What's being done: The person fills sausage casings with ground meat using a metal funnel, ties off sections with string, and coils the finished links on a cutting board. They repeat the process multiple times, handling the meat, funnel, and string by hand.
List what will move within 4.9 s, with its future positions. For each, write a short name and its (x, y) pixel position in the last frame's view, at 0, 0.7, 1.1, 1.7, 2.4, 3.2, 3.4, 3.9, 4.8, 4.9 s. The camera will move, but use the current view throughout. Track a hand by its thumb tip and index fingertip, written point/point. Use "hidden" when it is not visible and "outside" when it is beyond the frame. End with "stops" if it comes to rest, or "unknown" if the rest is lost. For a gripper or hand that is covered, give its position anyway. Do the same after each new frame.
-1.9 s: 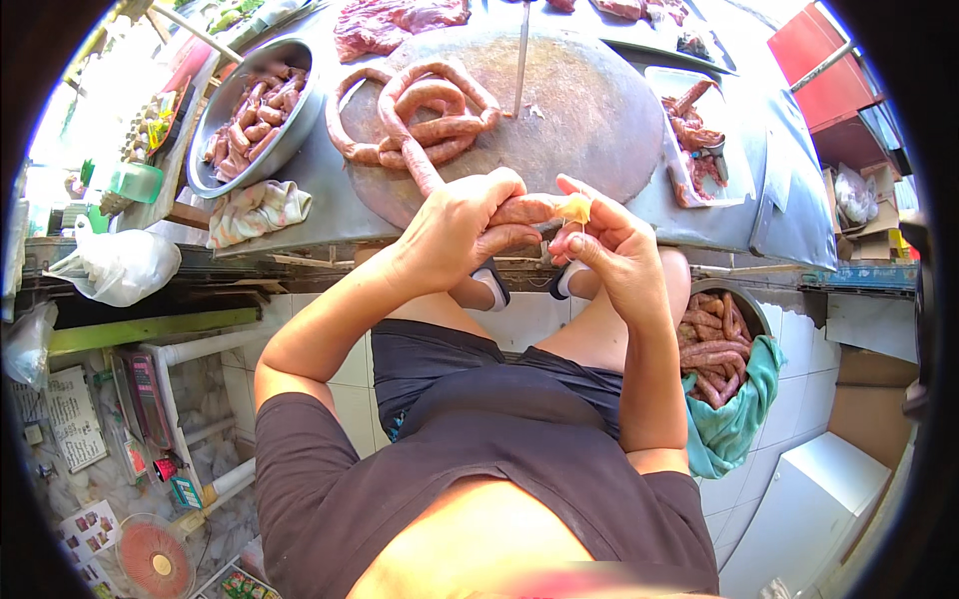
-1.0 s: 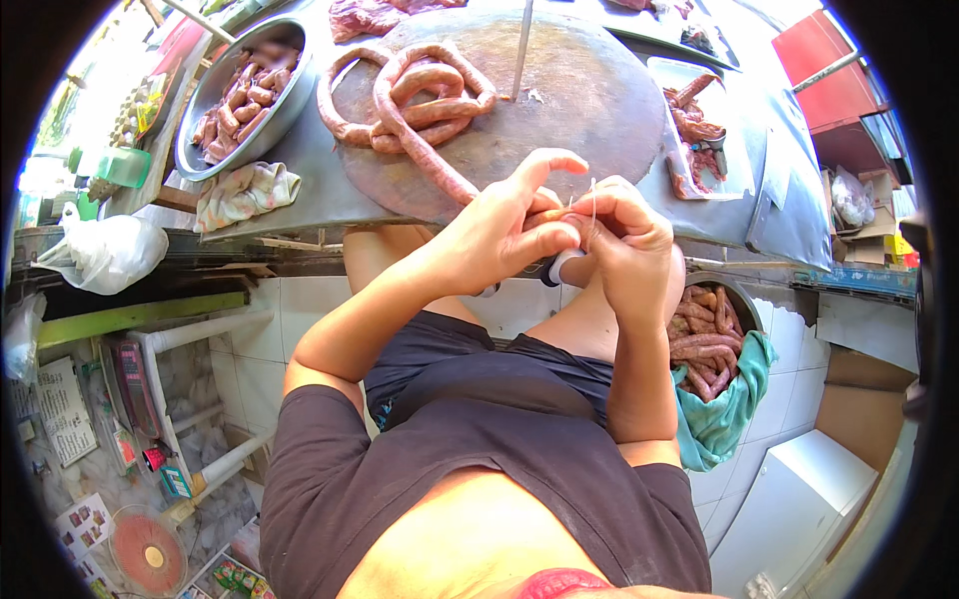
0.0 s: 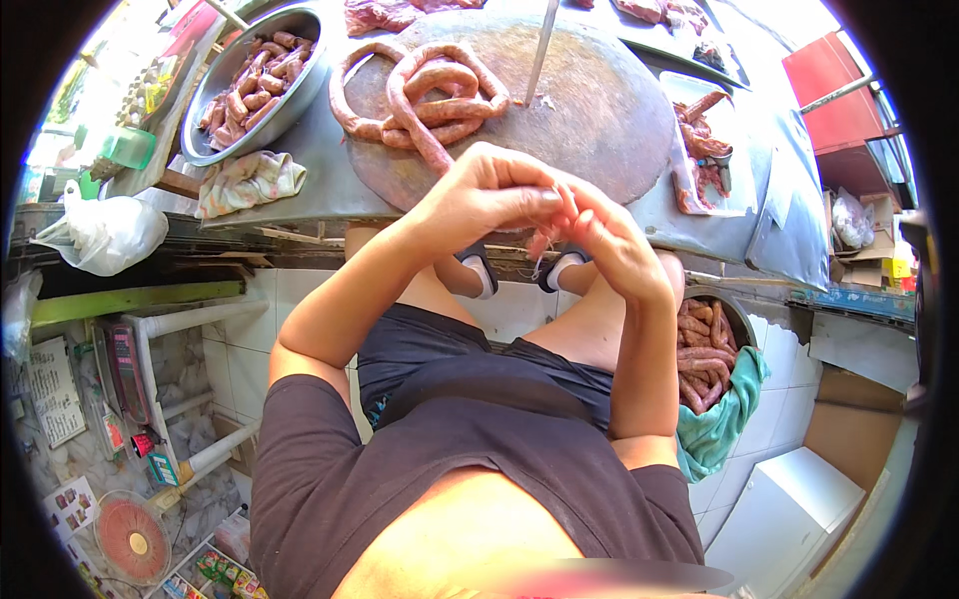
thin white string: (548, 243) (601, 206) (594, 198) (565, 87) (583, 137) (544, 189) (539, 187) (507, 169) (561, 193) (571, 193)
left hand: (556, 200)/(567, 214) (538, 204)/(539, 237) (526, 172)/(528, 201) (518, 71)/(520, 71) (502, 141)/(541, 155) (485, 162)/(529, 153) (460, 147)/(506, 128) (495, 163)/(532, 141) (466, 152)/(530, 168) (462, 152)/(525, 166)
right hand: (561, 231)/(544, 192) (726, 165)/(716, 170) (717, 139)/(708, 135) (607, 98)/(606, 94) (595, 127)/(589, 120) (542, 202)/(531, 196) (548, 204)/(540, 197) (525, 181)/(524, 159) (591, 161)/(593, 163) (614, 162)/(617, 166)

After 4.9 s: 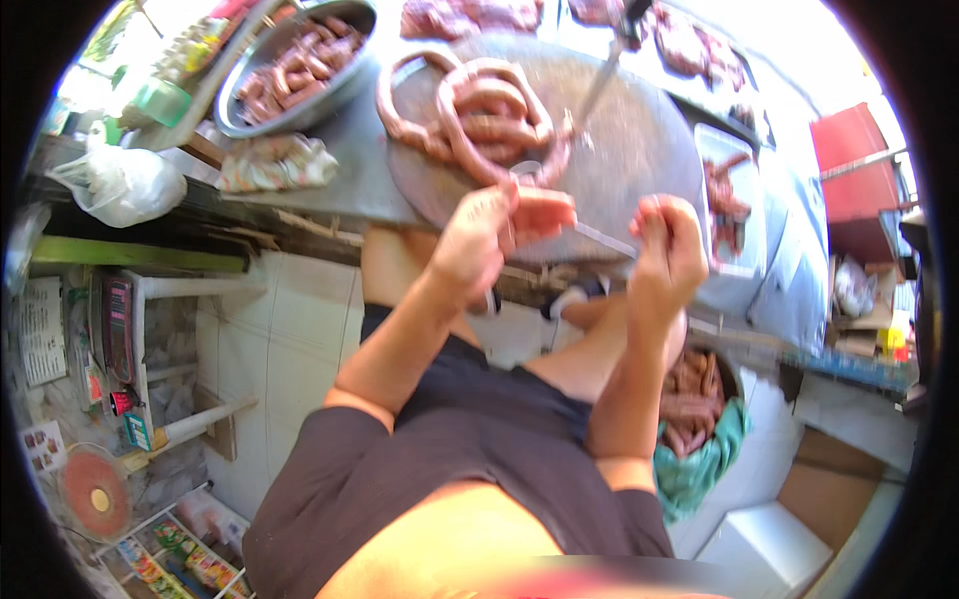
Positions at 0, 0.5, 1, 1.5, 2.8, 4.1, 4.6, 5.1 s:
thin white string: (599, 235) (582, 236) (563, 242) (560, 244) (563, 244) (544, 230) (554, 251) (531, 230)
left hand: (504, 177)/(560, 201) (542, 200)/(594, 184) (566, 235)/(604, 193) (514, 189)/(578, 176) (559, 255)/(573, 229) (544, 244)/(543, 252) (552, 246)/(550, 235) (541, 258)/(546, 194)
right hand: (644, 212)/(646, 217) (610, 235)/(612, 210) (561, 238)/(552, 236) (568, 252)/(565, 256) (581, 243)/(586, 245) (549, 271)/(559, 253) (561, 257)/(571, 256) (550, 246)/(556, 249)

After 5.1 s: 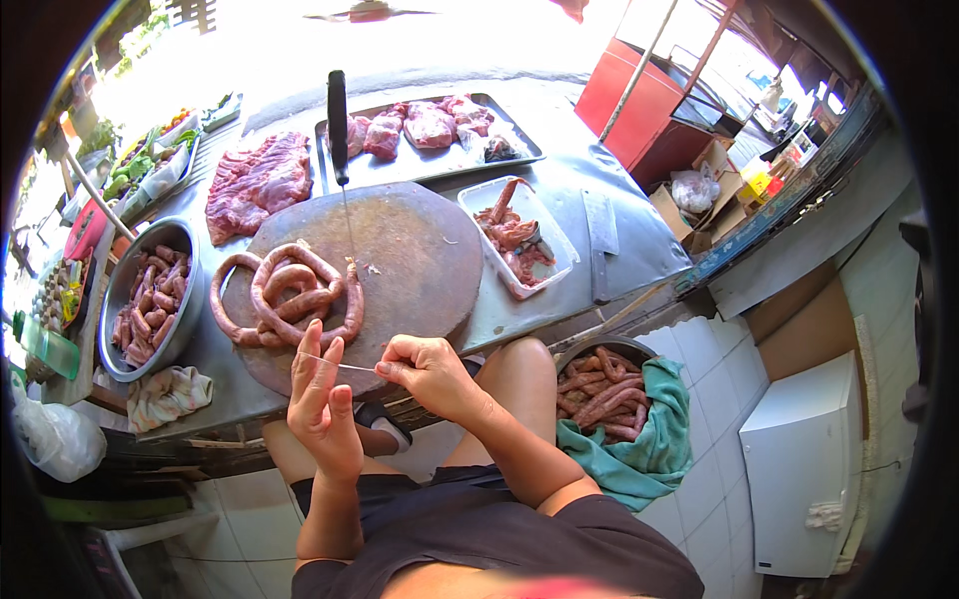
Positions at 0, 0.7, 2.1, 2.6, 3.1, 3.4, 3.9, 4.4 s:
long coiled raw sausage: (285, 297) (277, 300) (275, 319) (276, 324) stops
thin white string: (351, 367) (423, 347) (412, 314) (421, 309) (384, 331) (409, 332) (424, 328) (416, 326)
left hand: (351, 385)/(339, 338) (311, 341)/(306, 314) (398, 374)/(379, 342) (361, 356)/(371, 344) (356, 336)/(361, 360) (382, 359)/(371, 355) (372, 357)/(379, 378) (363, 334)/(364, 366)
right hand: (379, 368)/(387, 367) (410, 378)/(396, 351) (390, 320)/(381, 303) (402, 330)/(398, 301) (387, 363)/(349, 320) (411, 365)/(369, 328) (428, 362)/(383, 327) (409, 360)/(373, 306)

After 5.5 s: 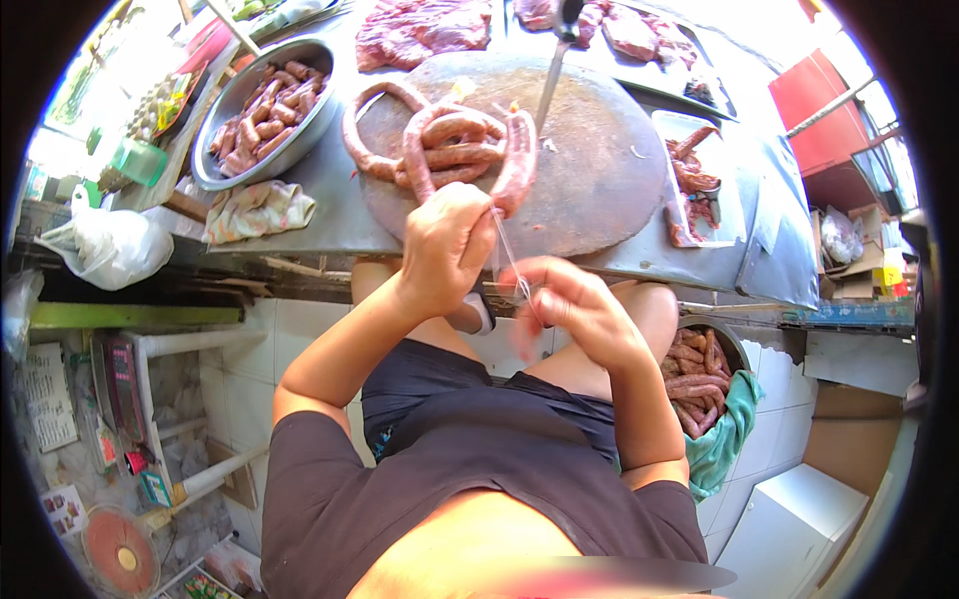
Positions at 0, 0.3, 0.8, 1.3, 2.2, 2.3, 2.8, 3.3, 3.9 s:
long coiled raw sausage: (432, 153) (441, 146) (438, 145) (436, 143) (411, 138) (403, 141) (413, 150) (410, 130) (420, 131)
thin white string: (508, 252) (574, 229) (597, 250) (603, 235) (545, 254) (498, 248) (510, 275) (518, 214) (521, 195)
left hand: (488, 220)/(490, 213) (510, 231)/(506, 227) (541, 262)/(513, 269) (513, 229)/(490, 248) (494, 145)/(518, 155) (475, 123)/(503, 137) (547, 191)/(540, 223) (542, 150)/(539, 156) (530, 90)/(533, 95)
right hand: (525, 308)/(508, 284) (649, 245)/(633, 236) (696, 184)/(680, 200) (703, 153)/(692, 160) (651, 378)/(640, 392) (551, 359)/(544, 373) (597, 227)/(615, 170) (571, 174)/(565, 145) (557, 112)/(556, 93)

